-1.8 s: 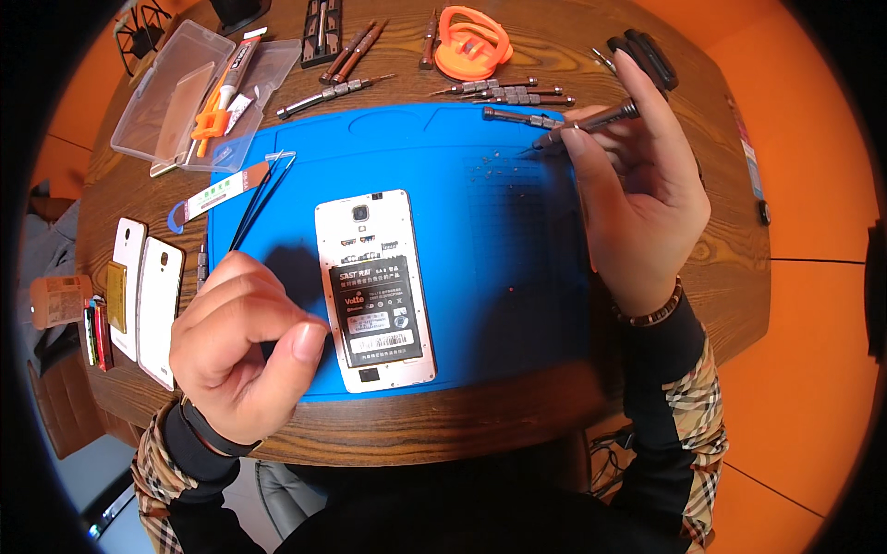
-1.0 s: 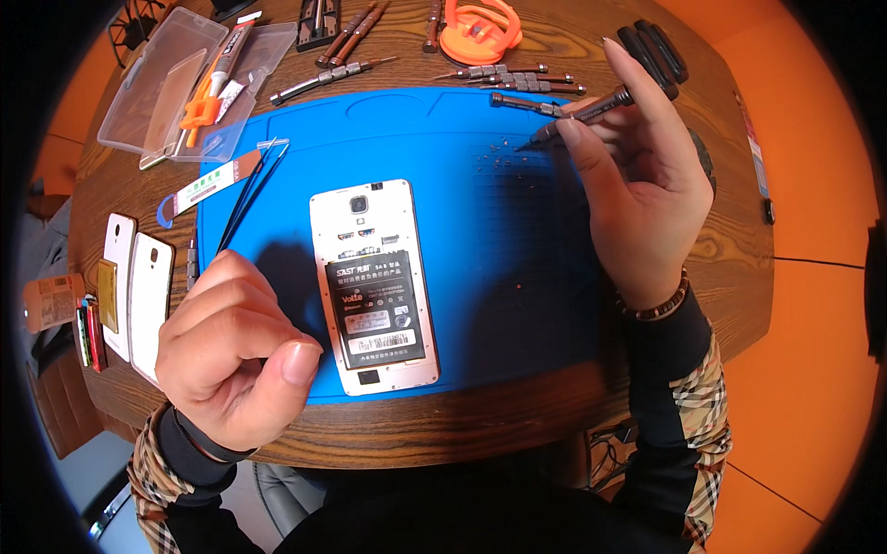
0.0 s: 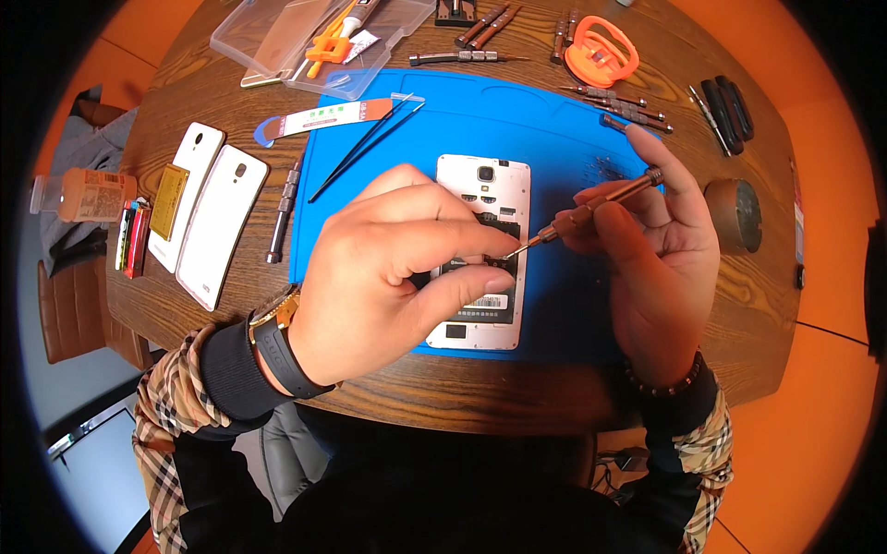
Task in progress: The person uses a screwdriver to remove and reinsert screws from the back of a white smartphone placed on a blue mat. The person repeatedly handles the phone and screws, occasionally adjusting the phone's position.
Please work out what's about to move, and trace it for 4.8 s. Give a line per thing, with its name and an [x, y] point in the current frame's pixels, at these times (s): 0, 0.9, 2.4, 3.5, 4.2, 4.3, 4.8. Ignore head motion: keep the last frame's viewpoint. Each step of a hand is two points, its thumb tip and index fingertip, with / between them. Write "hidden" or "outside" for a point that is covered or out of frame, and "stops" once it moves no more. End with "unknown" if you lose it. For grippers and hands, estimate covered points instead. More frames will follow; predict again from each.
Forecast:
brown metal precision screwdriver: [588, 211] [600, 218] [597, 253] [613, 204] [650, 191] [649, 196] [617, 211]
tiny screw: [504, 258] [506, 255] hidden [522, 229] [560, 205] [556, 212] [541, 237]
left hand: [489, 289]/[499, 250] [492, 274]/[491, 256] [486, 270]/[482, 259] [494, 291]/[454, 258] [480, 323]/[505, 189] [476, 336]/[506, 210] [455, 396]/[505, 284]
right hand: [606, 212]/[624, 130] [603, 230]/[646, 132] [588, 281]/[663, 148] [629, 199]/[664, 127] [684, 204]/[741, 127] [685, 209]/[745, 136] [618, 232]/[683, 119]

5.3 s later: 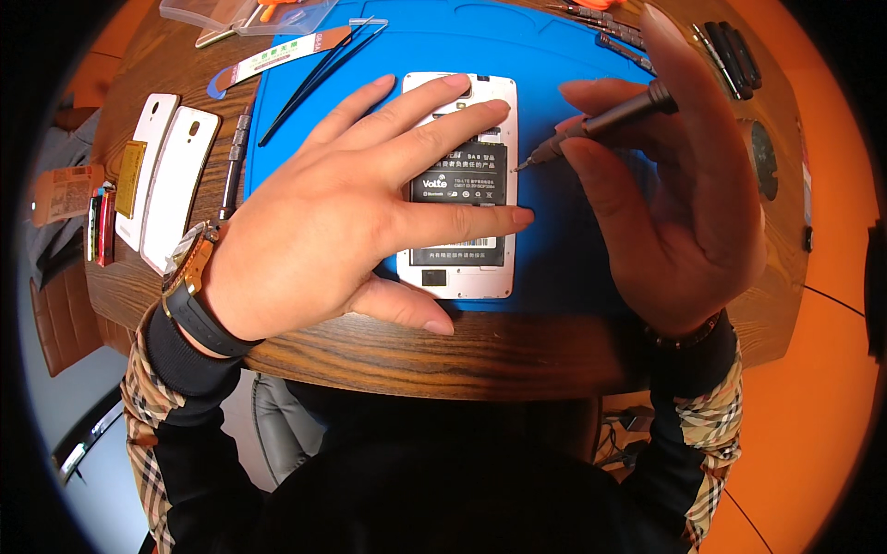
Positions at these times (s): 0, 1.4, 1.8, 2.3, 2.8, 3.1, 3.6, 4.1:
brown metal precision screwdriver: [593, 127] [571, 126] [568, 135] [571, 137] [578, 137] stops
right hand: [588, 164]/[653, 21] [574, 169]/[609, 27] [572, 170]/[602, 32] [573, 174]/[601, 41] [578, 175]/[592, 47] [579, 167]/[611, 38] [568, 178]/[600, 36] [554, 182]/[565, 21]

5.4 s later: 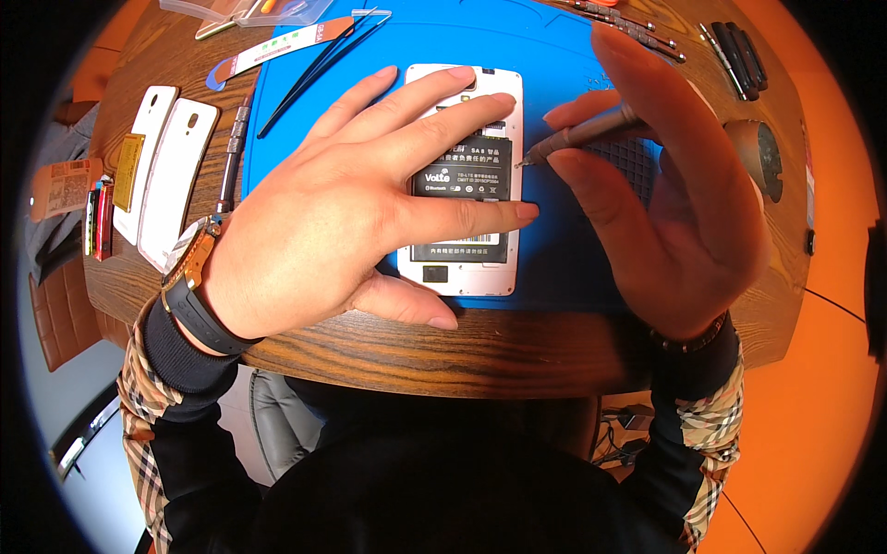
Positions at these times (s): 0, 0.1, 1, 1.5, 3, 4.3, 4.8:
brown metal precision screwdriver: [582, 133] [583, 130] [582, 134] [583, 132] [798, 125] [708, 102] [703, 103]
left hand: [433, 342]/[500, 216] [433, 342]/[500, 216] [435, 343]/[496, 215] [437, 346]/[499, 215] [446, 290]/[493, 181] [412, 172]/[425, 146] [415, 175]/[421, 149]
right hand: [577, 181]/[597, 33] [565, 167]/[588, 11] [575, 159]/[604, 13] [569, 178]/[602, 9] unknown

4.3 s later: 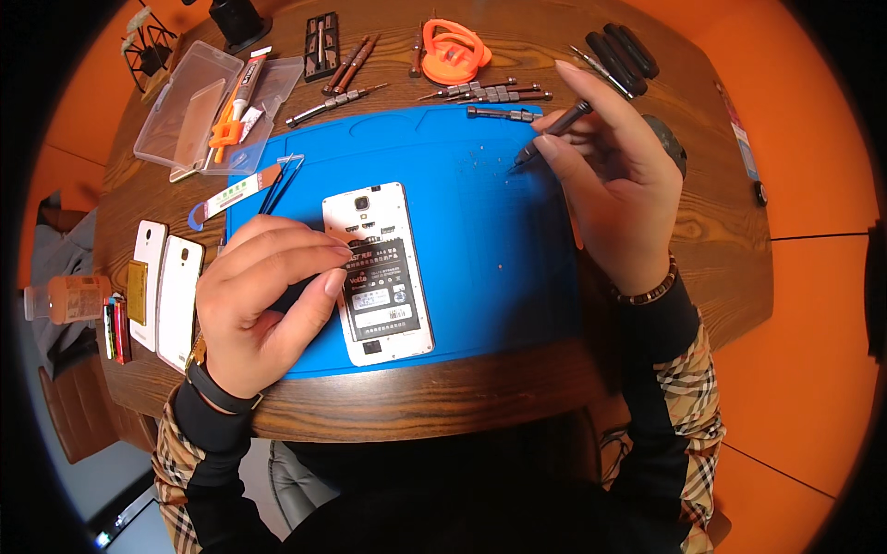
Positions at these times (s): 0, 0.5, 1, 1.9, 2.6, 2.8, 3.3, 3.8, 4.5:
brown metal precision screwdriver: [550, 134] [544, 138] [543, 139] [469, 205] [456, 221] [456, 224] [491, 204] [470, 237] [462, 250]
tiny screw: [507, 175] [507, 175] [507, 179] [393, 250] [399, 254] [400, 255] [405, 259] [380, 274] [382, 275]
right hand: [545, 145]/[555, 64] [535, 143]/[545, 68] [539, 150]/[541, 76] [479, 203]/[489, 127] [460, 227]/[472, 143] [463, 238]/[473, 151] [498, 206]/[535, 95] [477, 252]/[523, 104] [460, 278]/[483, 147]

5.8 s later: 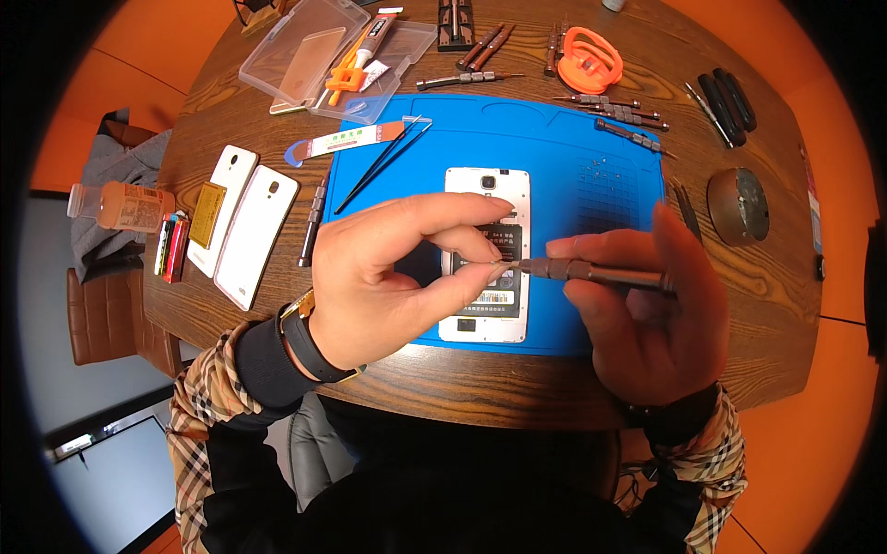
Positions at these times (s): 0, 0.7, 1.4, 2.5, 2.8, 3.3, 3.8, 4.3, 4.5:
brown metal precision screwdriver: [589, 271] [576, 279] [583, 255] [605, 227] [601, 228] [597, 244] [588, 260] [588, 244] [585, 237]
left hand: [486, 269]/[500, 206] [484, 261]/[502, 206] [489, 262]/[501, 203] [501, 271]/[515, 167] [498, 267]/[506, 162] [495, 274]/[498, 158] [492, 276]/[498, 164] [494, 278]/[498, 168] [494, 274]/[504, 179]
right hand: [566, 301]/[632, 180] [563, 301]/[621, 196] [573, 284]/[648, 147] [604, 240]/[671, 130] [600, 243]/[665, 132] [585, 265]/[669, 134] [574, 285]/[660, 153] [575, 264]/[651, 137] [577, 257]/[648, 137]

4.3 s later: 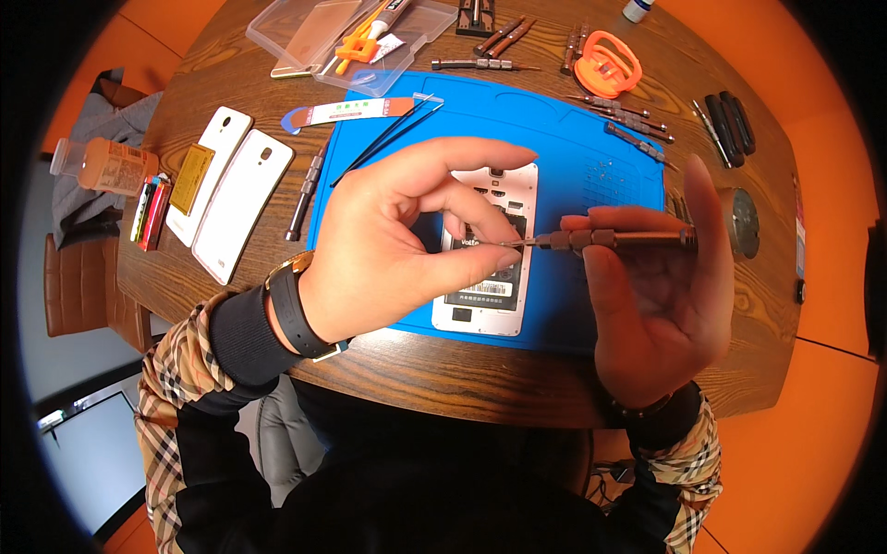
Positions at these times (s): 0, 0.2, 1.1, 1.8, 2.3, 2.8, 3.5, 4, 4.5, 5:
brown metal precision screwdriver: [607, 240] [602, 233] [632, 232] [554, 217] [533, 206] [532, 201] [512, 211] hidden hidden hidden
tiny screw: [503, 244] [500, 244] [526, 236] hidden hidden hidden hidden hidden hidden hidden
left hand: [500, 268]/[517, 155] [502, 264]/[524, 166] [438, 294]/[499, 102] [452, 269]/[502, 116] [458, 272]/[500, 113] [464, 265]/[502, 109] [460, 270]/[503, 116] [450, 299]/[509, 105] [457, 321]/[498, 107] [450, 309]/[502, 113]
right hand: [591, 260]/[679, 143] [593, 252]/[672, 144] [633, 235]/[720, 154] [535, 236]/[618, 117] [525, 218]/[594, 101] [524, 216]/[590, 101] [507, 229]/[531, 107] [463, 242]/[419, 168] [459, 241]/[416, 171] [469, 237]/[425, 173]

